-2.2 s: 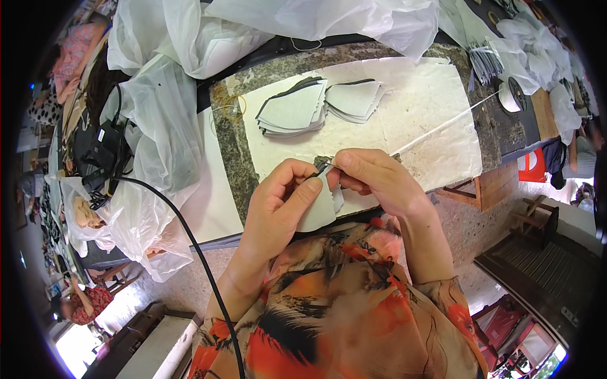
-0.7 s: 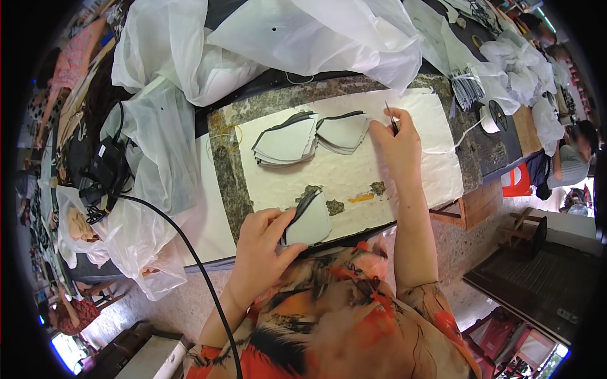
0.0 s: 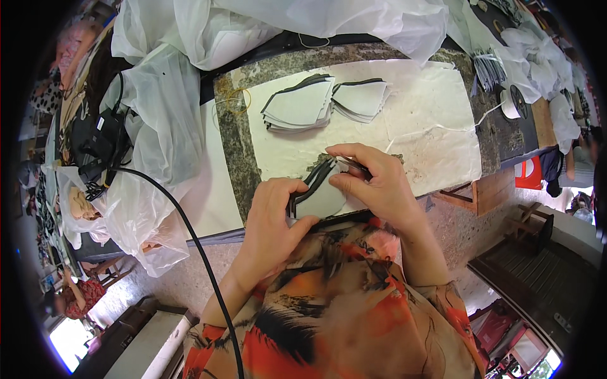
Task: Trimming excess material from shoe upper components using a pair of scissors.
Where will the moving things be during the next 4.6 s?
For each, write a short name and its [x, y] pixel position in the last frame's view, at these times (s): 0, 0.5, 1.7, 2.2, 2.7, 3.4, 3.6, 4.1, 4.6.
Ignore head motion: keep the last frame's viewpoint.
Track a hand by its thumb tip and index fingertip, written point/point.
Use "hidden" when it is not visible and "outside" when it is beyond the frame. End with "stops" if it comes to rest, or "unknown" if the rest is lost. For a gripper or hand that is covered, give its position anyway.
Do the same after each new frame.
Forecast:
dark thread snips: [353, 167] [355, 177] [362, 185] [382, 191] [366, 208] [348, 219] [349, 203] [329, 200] [332, 200]
thin white tape strip: [436, 127] [436, 127] [436, 127] [446, 147] [446, 147] [433, 160] [434, 152] [427, 152] [426, 150]
grey black-edged shoe piece: [321, 194] [322, 196] [325, 209] [333, 216] [330, 221] [323, 230] [320, 213] stops
left hand: [310, 219]/[300, 189] [312, 221]/[301, 192] [318, 189]/[321, 174] [312, 179]/[319, 162] [317, 212]/[317, 192] [312, 232]/[308, 224] [309, 237]/[310, 220] stops
right hand: [336, 180]/[332, 156] [336, 182]/[335, 160] [333, 195]/[342, 183] [353, 208]/[360, 198] [352, 205]/[345, 196] [335, 229]/[331, 216] [332, 212]/[332, 203] [323, 203]/[320, 192] [320, 203]/[320, 191]

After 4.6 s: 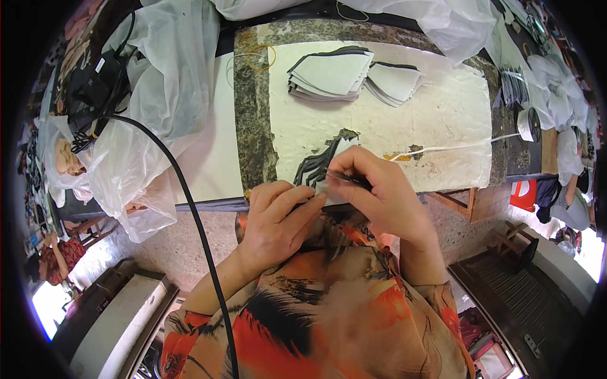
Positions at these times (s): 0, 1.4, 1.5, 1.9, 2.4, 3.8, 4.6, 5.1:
dark thread snips: [349, 179] [349, 166] [349, 159] [359, 149] [364, 136] [384, 140] [402, 149] [387, 170]
thin white tape strip: [446, 148] [450, 138] [452, 137] [457, 138] [464, 138] [473, 138] stops
grey black-edged shoe piece: [328, 192] [334, 190] [337, 189] [344, 183] [350, 177] [351, 181] [351, 188] [319, 196]
left hand: [311, 215]/[323, 198] [314, 210]/[324, 196] [313, 209]/[324, 195] [314, 202]/[332, 177] [319, 202]/[344, 169] [331, 189]/[332, 143] [321, 156]/[335, 142] [336, 171]/[333, 169]
right hand: [335, 181]/[336, 168] [339, 172]/[343, 161] [345, 169]/[350, 156] [353, 160]/[357, 144] [356, 145]/[360, 132] [359, 159]/[363, 145] [375, 169]/[382, 155] [376, 175]/[370, 162]

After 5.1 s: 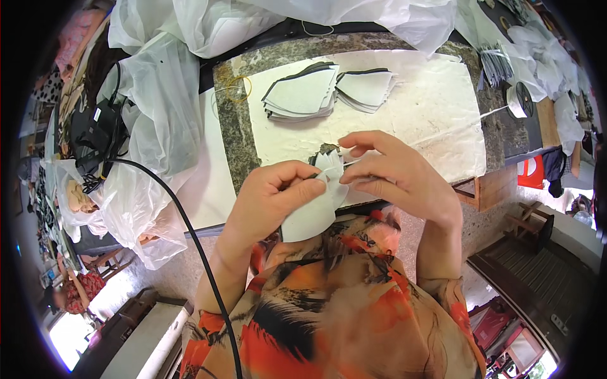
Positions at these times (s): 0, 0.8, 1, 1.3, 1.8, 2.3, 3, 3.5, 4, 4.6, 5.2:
dark thread snips: [368, 177] [341, 161] [341, 163] [344, 164] [356, 147] [400, 126] [357, 201] [337, 227] [360, 213] [322, 182] [314, 170]
thin white tape strip: [451, 130] [453, 128] [453, 130] [454, 130] [453, 128] [465, 118] [453, 128] [450, 145] [433, 155] [420, 135] [416, 128]
grey black-edged shoe piece: [309, 210] [321, 213] [322, 213] [320, 210] [317, 211] [354, 173] [363, 90] stops
grey black-edged shoe piece: hidden hidden hidden hidden hidden hidden [325, 205] [317, 223] [324, 219] [316, 202] [316, 197]
left hand: [321, 186]/[320, 184] [331, 187]/[336, 177] [334, 186]/[338, 178] [330, 181]/[334, 174] [329, 184]/[333, 169] [326, 189]/[314, 128] [318, 195]/[325, 169] [314, 199]/[318, 194] [322, 224]/[323, 201] [299, 216]/[308, 202] [299, 215]/[307, 204]
right hand: [358, 184]/[350, 172] [351, 161]/[344, 171] [347, 163]/[344, 176] [348, 163]/[347, 181] [351, 158]/[347, 169] [371, 136]/[375, 143] [351, 202]/[333, 191] [342, 229]/[322, 221] [336, 222]/[338, 213] [314, 190]/[319, 179] [312, 178]/[316, 168]

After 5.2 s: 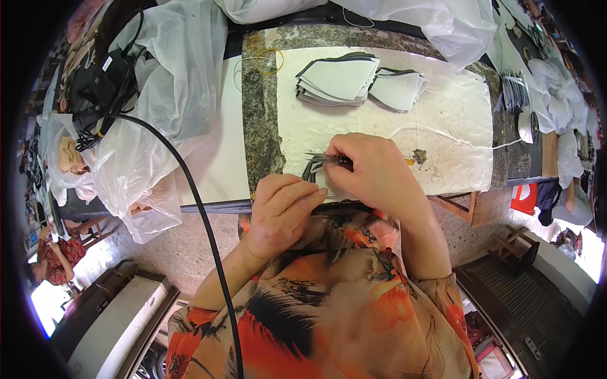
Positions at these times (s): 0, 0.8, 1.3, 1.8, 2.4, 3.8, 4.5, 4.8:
dark thread snips: [334, 159] [338, 150] [344, 140] [352, 131] [355, 123] [375, 134] [393, 155] [396, 156]
thin white tape strip: [446, 135] [451, 135] [457, 137] [464, 138] [471, 139] [471, 139] [461, 135] [459, 135]
grey black-edged shoe piece: [332, 187] [336, 184] [340, 178] [343, 174] [344, 171] [342, 172] [348, 184] [346, 188]
left hand: [309, 203]/[322, 193] [311, 205]/[322, 192] [315, 196]/[328, 172] [315, 195]/[332, 165] [314, 191]/[339, 157] [313, 196]/[328, 155] [335, 164]/[338, 164] [337, 167]/[335, 179]
right hand: [331, 166]/[336, 157] [336, 161]/[343, 149] [341, 150]/[349, 142] [347, 138]/[353, 132] [349, 131]/[356, 126] [356, 143]/[356, 134] [362, 154]/[368, 147] [362, 152]/[367, 147]

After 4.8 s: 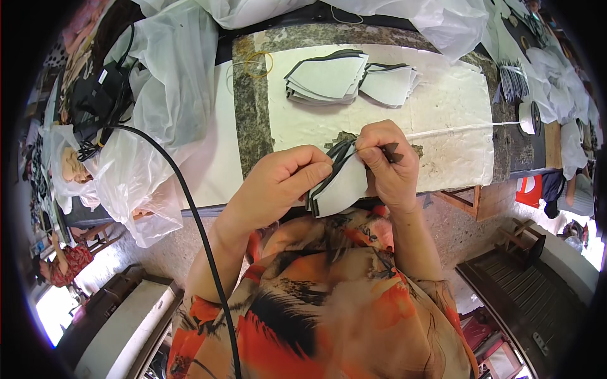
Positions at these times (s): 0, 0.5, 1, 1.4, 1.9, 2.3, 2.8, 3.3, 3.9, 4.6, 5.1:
dark thread snips: [390, 153] [397, 147] [393, 149] [397, 145] [391, 156] [385, 159] [387, 153] [378, 160] hidden hidden hidden
thin white tape strip: [453, 129] [470, 134] [470, 140] [469, 135] [468, 135] [464, 136] [461, 136] [460, 135] [464, 131] stops
grey black-edged shoe piece: [340, 188] [337, 180] [326, 192] [321, 195] [318, 198] [328, 196] [327, 199] [322, 194] [305, 196] [327, 190] [325, 190]
left hand: [329, 167]/[328, 179] [317, 152]/[317, 135] [332, 185]/[325, 182] [330, 189]/[328, 182] [327, 190]/[331, 177] [331, 168]/[340, 178] [333, 189]/[334, 180] [332, 186]/[340, 165] [321, 171]/[321, 167] [335, 165]/[334, 162] [336, 166]/[335, 165]
right hand: [354, 150]/[359, 145] [368, 150]/[366, 148] [364, 161]/[363, 158] [367, 160]/[369, 156] [365, 169]/[363, 159] [354, 173]/[359, 172] [355, 165]/[358, 167] [348, 171]/[350, 171] [361, 172]/[352, 150] [350, 165]/[346, 175] [352, 166]/[348, 186]

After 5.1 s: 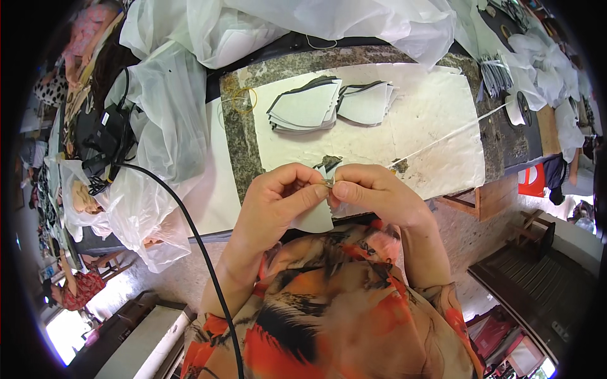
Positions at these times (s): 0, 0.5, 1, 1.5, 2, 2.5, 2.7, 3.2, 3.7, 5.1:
dark thread snips: hidden [352, 181] [415, 98] [352, 171] [350, 193] [350, 215] [334, 222] [346, 228] [364, 214] [343, 199]
thin white tape strip: [444, 138] [452, 128] [474, 122] [438, 130] [432, 130] [429, 137] [426, 135] [420, 140] [439, 134] [430, 153]
grey black-edged shoe piece: [313, 210] [323, 207] [370, 106] stops
grey black-edged shoe piece: hidden hidden [315, 196] [320, 197] [316, 203] [316, 203] [312, 212] [317, 220] [334, 218] [321, 213]
left hand: [321, 188]/[321, 187] [328, 190]/[327, 171] [306, 207]/[296, 172] [310, 216]/[304, 184] [295, 199]/[301, 190] [298, 194]/[305, 188] [304, 190]/[305, 162] [304, 190]/[307, 159] [301, 186]/[305, 174] [319, 231]/[320, 206]
right hand: [334, 187]/[336, 205] [331, 199]/[337, 192] [392, 95]/[395, 92] [333, 181]/[328, 159] [345, 188]/[329, 177] [344, 200]/[325, 188] [331, 206]/[302, 191] [334, 211]/[326, 207] [369, 214]/[356, 201] [322, 210]/[323, 203]

